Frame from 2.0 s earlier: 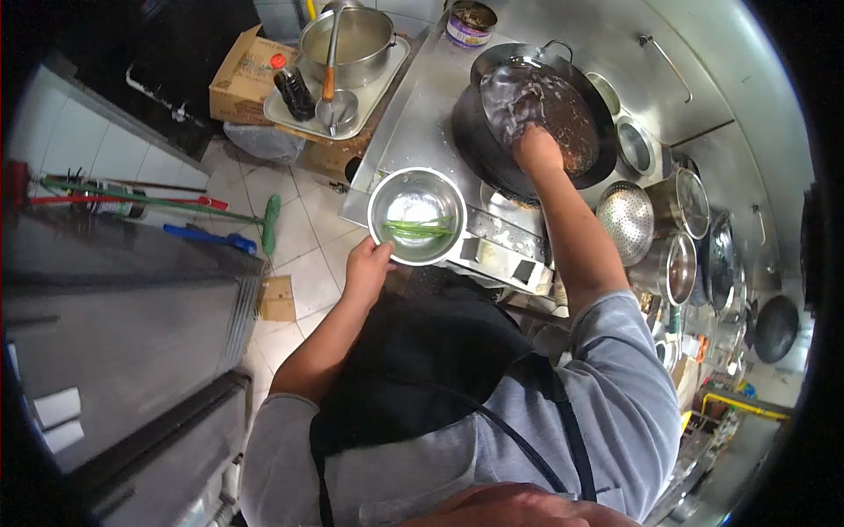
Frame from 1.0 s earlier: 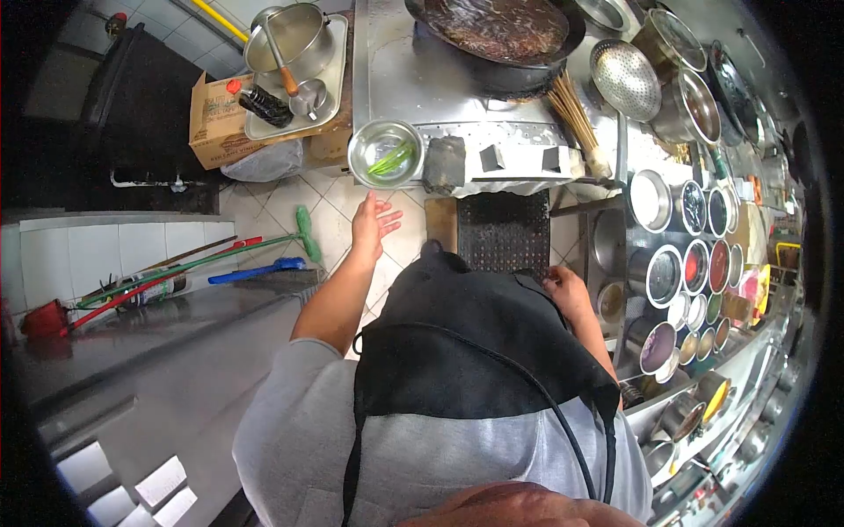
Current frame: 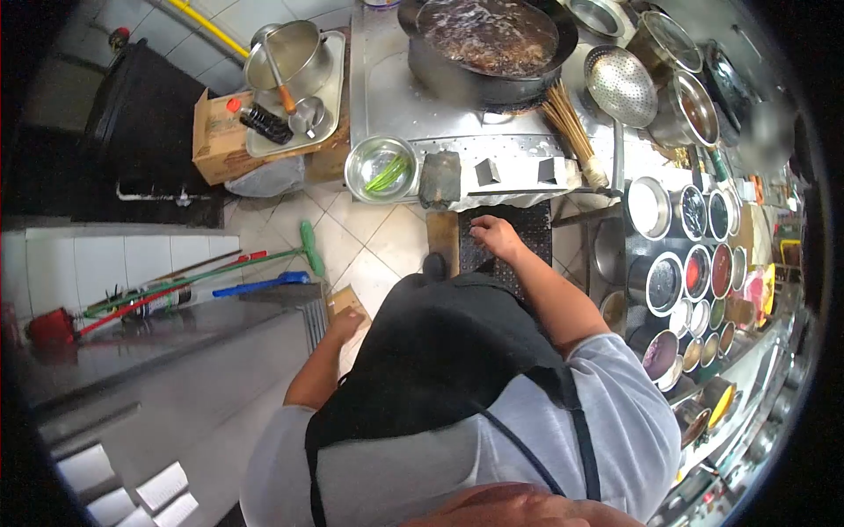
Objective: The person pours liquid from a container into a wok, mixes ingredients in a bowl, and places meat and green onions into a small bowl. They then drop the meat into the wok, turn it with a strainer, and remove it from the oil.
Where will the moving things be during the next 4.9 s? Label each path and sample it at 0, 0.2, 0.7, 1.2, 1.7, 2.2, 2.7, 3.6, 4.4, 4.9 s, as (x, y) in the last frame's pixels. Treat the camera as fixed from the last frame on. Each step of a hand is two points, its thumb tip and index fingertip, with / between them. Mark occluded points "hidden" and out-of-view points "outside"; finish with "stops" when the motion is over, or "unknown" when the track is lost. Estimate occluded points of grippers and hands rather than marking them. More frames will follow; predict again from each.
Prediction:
piece of meat: (493, 47) (493, 47) (493, 47) (493, 47) (493, 47) (493, 47) (493, 47) (493, 47) (493, 47) (461, 49)
wire mesh strainer: (671, 41) (671, 41) (671, 41) (671, 41) (671, 41) (671, 41) (671, 41) (671, 41) (531, 1) (517, 41)
white towel: (501, 202) (501, 202) (526, 212) (529, 217) (530, 222) (524, 226) (511, 201) stops
left hand: (364, 315)/(357, 315) (338, 323)/(331, 317) (331, 308)/(326, 310) (556, 234)/(559, 241) (553, 248)/(556, 261) (464, 292)/(462, 287) (383, 325)/(381, 321) (416, 332)/(412, 328) (409, 309)/(407, 311) (407, 344)/(407, 347)
right hand: (476, 231)/(478, 222) (525, 218)/(527, 217) (540, 237)/(538, 234) (554, 238)/(546, 236) (565, 253)/(551, 258) (547, 293)/(549, 286) (555, 316)/(555, 313) (686, 81)/(680, 81) (652, 81)/(642, 64) (637, 94)/(633, 95)

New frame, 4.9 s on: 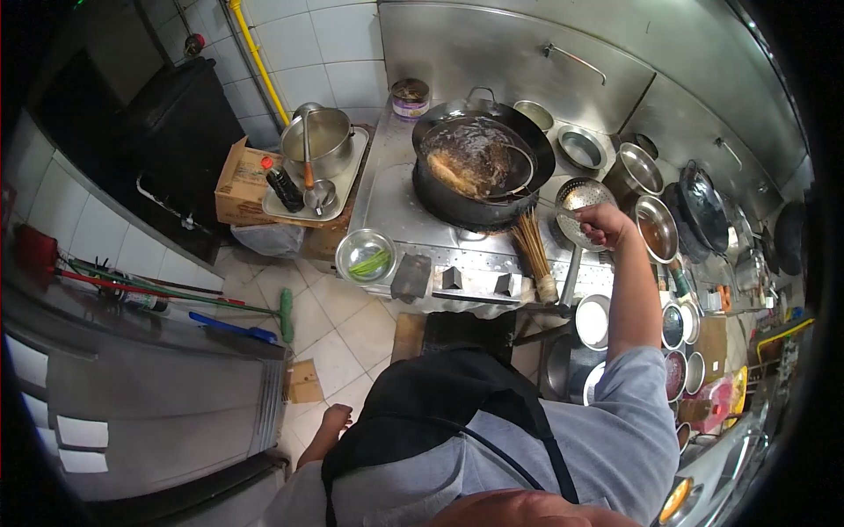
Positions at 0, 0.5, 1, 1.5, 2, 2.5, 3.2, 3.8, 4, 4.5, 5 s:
piece of meat: (454, 171) (447, 145) (458, 140) (443, 148) (453, 147) (481, 147) (471, 145) (478, 140) (460, 146) (480, 146) (473, 142)
wire mesh strainer: (502, 170) (497, 154) (512, 133) (475, 158) (489, 154) (506, 165) (497, 158) (485, 160) (473, 156) (496, 156) (491, 152)
left hand: (352, 411)/(351, 414) (353, 397)/(351, 395) (352, 411)/(351, 414) (358, 409)/(357, 413) (361, 406)/(359, 404) (363, 410)/(361, 410) (361, 403)/(360, 403) (357, 413)/(356, 414) (357, 408)/(358, 411) (359, 403)/(359, 403) (351, 398)/(350, 398)
right hand: (579, 217)/(577, 218) (539, 225)/(535, 218) (560, 204)/(559, 191) (545, 219)/(540, 216) (541, 228)/(538, 221) (573, 216)/(568, 214) (530, 228)/(529, 228) (539, 223)/(536, 221) (531, 221)/(527, 219) (520, 223)/(517, 217) (520, 217)/(509, 220)

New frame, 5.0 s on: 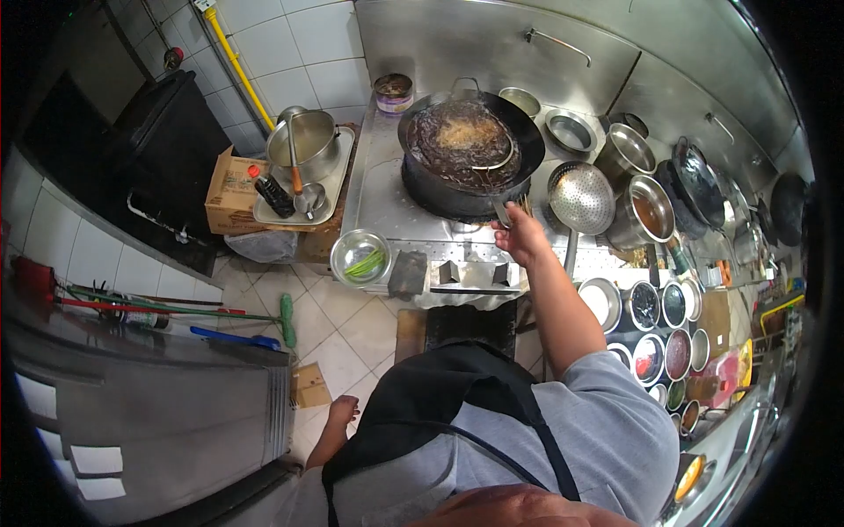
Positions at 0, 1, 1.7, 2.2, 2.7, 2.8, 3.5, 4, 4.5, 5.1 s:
left hand: (357, 400)/(357, 400) (354, 379)/(351, 377) (366, 417)/(363, 413) (385, 411)/(381, 405) (370, 356)/(367, 357) (354, 349)/(352, 343) (374, 402)/(372, 395) (309, 409)/(308, 403) (343, 417)/(343, 411) (267, 387)/(268, 385)
right hand: (513, 207)/(501, 211) (489, 402)/(493, 404) (488, 460)/(485, 455) (485, 458)/(486, 456) (445, 457)/(446, 461) (418, 466)/(419, 468) (432, 499)/(440, 493) outside outside (423, 523)/(430, 523)

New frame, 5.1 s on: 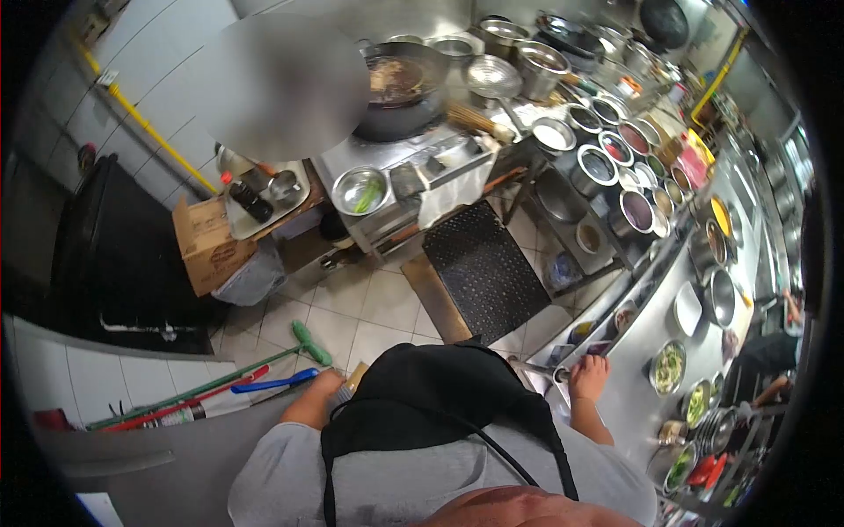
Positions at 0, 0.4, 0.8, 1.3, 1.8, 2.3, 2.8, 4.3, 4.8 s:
piece of meat: (385, 79) (385, 79) (385, 79) (385, 79) (388, 71) (393, 72) (401, 71) (393, 69) (393, 69)
wire mesh strainer: (402, 79) (402, 79) (402, 79) (398, 76) (398, 68) (403, 61) (416, 73) (404, 78) (404, 78)
left hand: (343, 383)/(341, 383) (354, 370)/(351, 371) (349, 372)/(352, 368) (408, 337)/(405, 341) (417, 351)/(416, 357) (408, 348)/(407, 352) (400, 340)/(402, 346) (400, 333)/(403, 339) (385, 317)/(383, 321)
right hand: (579, 366)/(584, 360) (565, 357)/(571, 354) (512, 261)/(512, 274) (467, 76)/(467, 85) (466, 85)/(465, 88) (474, 78)/(476, 77) (478, 69)/(479, 74) (503, 228)/(504, 230) (530, 233)/(529, 233)

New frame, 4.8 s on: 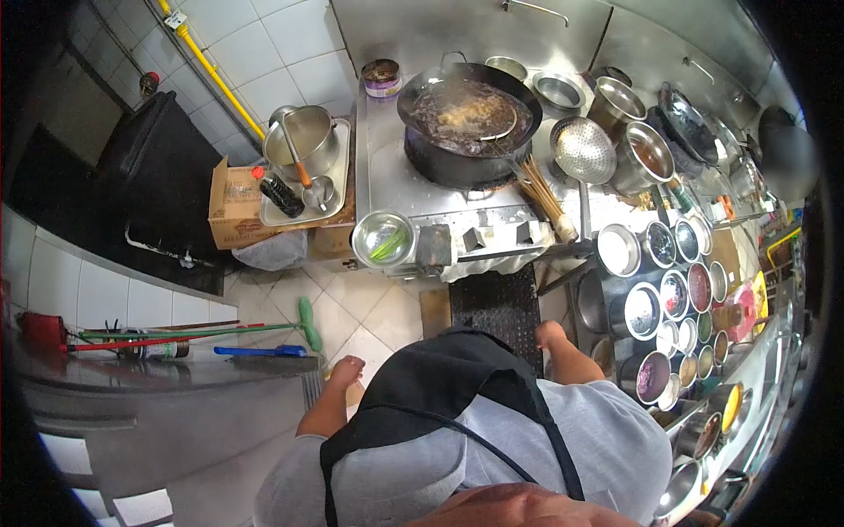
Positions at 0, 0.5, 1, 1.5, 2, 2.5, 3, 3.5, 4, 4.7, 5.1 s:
piece of meat: (464, 112) (464, 112) (464, 112) (464, 112) (464, 112) (464, 112) (464, 112) (464, 112) (464, 112) (460, 102) (447, 102)
wire mesh strainer: (485, 116) (485, 116) (485, 116) (485, 116) (485, 116) (485, 116) (485, 116) (485, 116) (485, 116) (474, 93) (480, 80)
left hand: (362, 362)/(360, 363) (364, 386)/(364, 389) (370, 375)/(368, 380) (367, 383)/(370, 378) (370, 375)/(368, 378) (375, 378)/(374, 378) (389, 390)/(385, 390) (385, 369)/(381, 370) (370, 374)/(370, 375) (391, 378)/(389, 376) (398, 364)/(396, 369)
right hand: (541, 342)/(541, 340) (521, 340)/(524, 339) (514, 345)/(516, 349) (519, 345)/(523, 351) (523, 360)/(522, 359) (523, 351)/(526, 356) (531, 341)/(533, 349) (531, 350)/(538, 348) (536, 172)/(524, 182) (538, 146)/(532, 148) (546, 140)/(541, 141)

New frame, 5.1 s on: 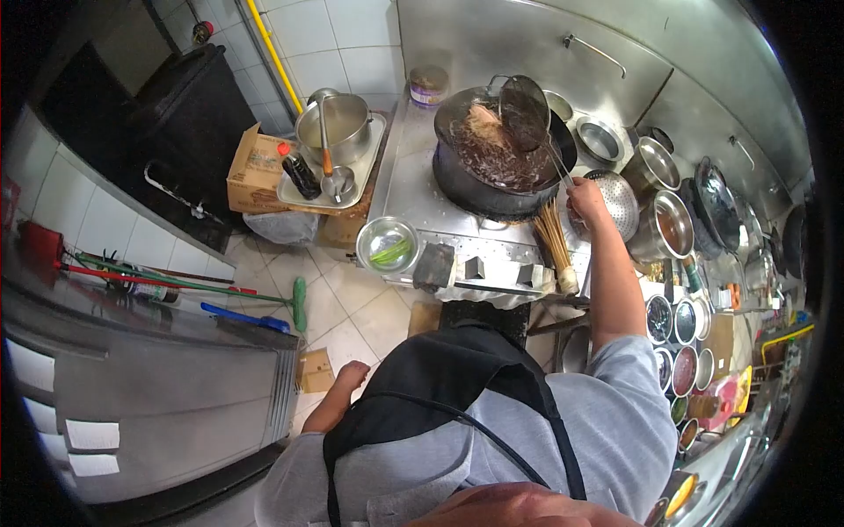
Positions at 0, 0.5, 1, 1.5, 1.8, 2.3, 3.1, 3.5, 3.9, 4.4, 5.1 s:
wire mesh strainer: (524, 112) (521, 146) (491, 139) (504, 144) (510, 146) (512, 147) (498, 150) stops
left hand: (370, 368)/(368, 372) (361, 381)/(358, 385) (353, 378)/(357, 372) (364, 375)/(362, 382) (367, 372)/(364, 378) (365, 373)/(363, 378) (362, 365)/(362, 360) (366, 374)/(367, 368) (368, 378)/(368, 374) (372, 367)/(367, 367) (372, 368)/(367, 367)
right hand: (571, 191)/(565, 191) (576, 199)/(578, 204) (548, 206)/(551, 213) (545, 213)/(547, 220) (543, 209)/(545, 214) (548, 204)/(541, 211) (530, 370)/(528, 376) (518, 360)/(520, 364) (526, 354)/(527, 354) (524, 362)/(526, 364) (526, 361)/(526, 359)

